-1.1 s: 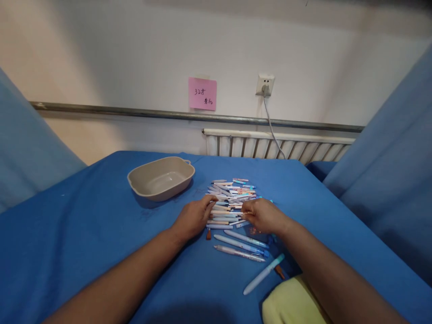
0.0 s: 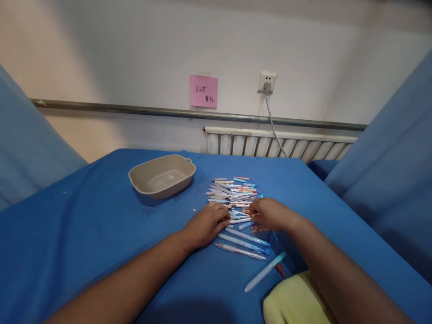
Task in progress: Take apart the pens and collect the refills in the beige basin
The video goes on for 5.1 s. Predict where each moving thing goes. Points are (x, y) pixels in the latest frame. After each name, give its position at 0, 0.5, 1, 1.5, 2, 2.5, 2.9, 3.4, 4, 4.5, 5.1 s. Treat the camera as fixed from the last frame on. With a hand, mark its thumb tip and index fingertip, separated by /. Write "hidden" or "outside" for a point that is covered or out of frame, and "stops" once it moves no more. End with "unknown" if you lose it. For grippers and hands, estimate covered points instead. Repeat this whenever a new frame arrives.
light blue pen with blue cap: (242, 243) (242, 243) (242, 243) (242, 243) (242, 243) (242, 243) (242, 243) (242, 243) (242, 243) (235, 242) (236, 230)
pale lavender-blue pen: (247, 237) (238, 232) (232, 226) (233, 222) (235, 222) (234, 223) (234, 223) (230, 221) hidden hidden hidden
left hand: (230, 222)/(232, 223) (226, 219)/(231, 216) (225, 228)/(228, 228) (226, 219)/(225, 230) (226, 222)/(228, 211) (226, 227)/(228, 216) (224, 224)/(227, 224) (220, 219)/(222, 223) (216, 213)/(219, 209) (224, 229)/(231, 227) (228, 233)/(230, 231)
right hand: (256, 218)/(253, 219) (249, 235)/(243, 232) (240, 232)/(237, 233) (242, 224)/(238, 224) (244, 227)/(242, 225) (245, 226)/(245, 225) (243, 228)/(242, 227) (245, 224)/(240, 220) (252, 226)/(251, 228) (245, 249)/(240, 240) (248, 234)/(244, 232)

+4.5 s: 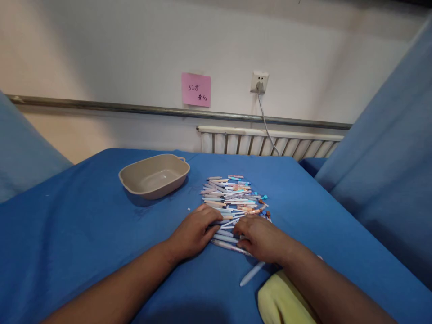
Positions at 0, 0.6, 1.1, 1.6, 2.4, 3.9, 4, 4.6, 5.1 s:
light blue pen with blue cap: (230, 239) (230, 227) (229, 224) (225, 224) (226, 224) (228, 222) (228, 221) hidden hidden
left hand: (218, 227)/(225, 224) (222, 231)/(225, 228) (221, 223)/(217, 229) (221, 225)/(224, 209) (219, 220)/(222, 210) (223, 228)/(227, 213) (219, 221)/(225, 216) (204, 204)/(207, 200) (228, 232)/(229, 224)
right hand: (240, 245)/(235, 238) (243, 231)/(239, 230) (239, 226)/(237, 225) (239, 227)/(236, 225) (238, 227)/(236, 225) (238, 224)/(236, 223) (238, 223)/(238, 222) (244, 226)/(245, 227) (237, 230)/(234, 226)

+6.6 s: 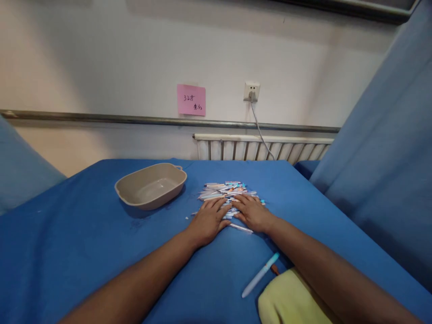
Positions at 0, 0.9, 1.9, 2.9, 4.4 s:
light blue pen with teal cap: (261, 274) (250, 256) (243, 247) stops
pink patterned pen: (236, 227) (232, 225) (231, 225) (231, 226) (225, 226)
left hand: (230, 222)/(234, 205) (243, 273)/(247, 269) (224, 226)/(221, 230) (221, 222)/(225, 213) (220, 220)/(221, 207)
right hand: (236, 216)/(231, 204) (240, 232)/(236, 224) (237, 226)/(233, 227) (238, 228)/(235, 228) (245, 220)/(243, 220)

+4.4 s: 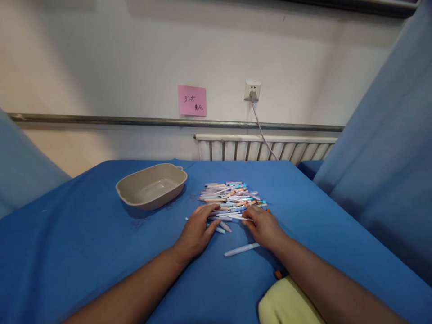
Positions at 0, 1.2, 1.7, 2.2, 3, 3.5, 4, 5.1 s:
light blue pen with teal cap: (243, 248) (236, 242) (235, 232) (233, 229) (231, 232) (230, 231) (231, 233) (226, 227)
left hand: (220, 220)/(221, 208) (232, 248)/(237, 238) (228, 238)/(233, 232) (227, 232)/(231, 231) (228, 237)/(231, 232) (229, 236)/(230, 225) (228, 238)/(231, 222) (222, 229)/(223, 217)
right hand: (245, 221)/(243, 221) (248, 242)/(245, 239) (242, 236)/(242, 239) (240, 233)/(241, 236) (238, 235)/(236, 238) (238, 234)/(235, 232) (240, 234)/(238, 233) (254, 232)/(242, 225)

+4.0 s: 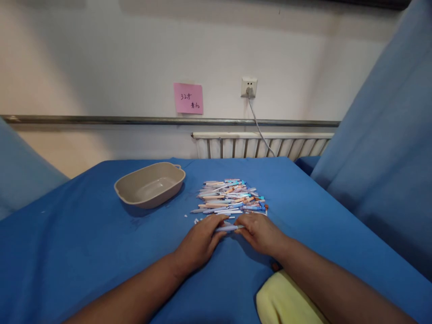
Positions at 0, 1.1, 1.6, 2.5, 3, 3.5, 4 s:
beige plastic basin: (150, 185) (150, 185) (150, 185) (150, 185) (147, 186) (181, 178) (265, 172)
left hand: (226, 234)/(229, 218) (221, 225)/(221, 213) (222, 229)/(229, 225) (237, 252)/(248, 247) (134, 190)/(116, 188) (156, 199)/(159, 198) (212, 212)/(209, 201)
right hand: (238, 230)/(236, 229) (252, 227)/(240, 221) (259, 237)/(260, 233) (250, 231)/(253, 229) (243, 226)/(245, 231) (240, 222)/(237, 215) (289, 187)/(285, 191)

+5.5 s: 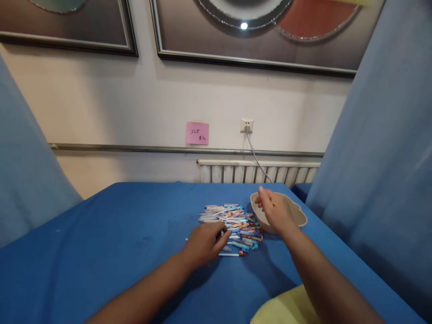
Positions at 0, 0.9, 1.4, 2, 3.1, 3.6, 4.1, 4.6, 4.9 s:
pale blue pen barrel: hidden hidden hidden hidden hidden hidden (217, 242) (214, 244) (226, 255)
left hand: (231, 233)/(228, 240) (192, 183)/(195, 206) (193, 184)/(197, 207) (200, 187)/(204, 205) (212, 252)/(214, 254) (214, 249)/(216, 250) (212, 245)/(215, 244) (215, 247)/(218, 245) (225, 257)/(229, 258)

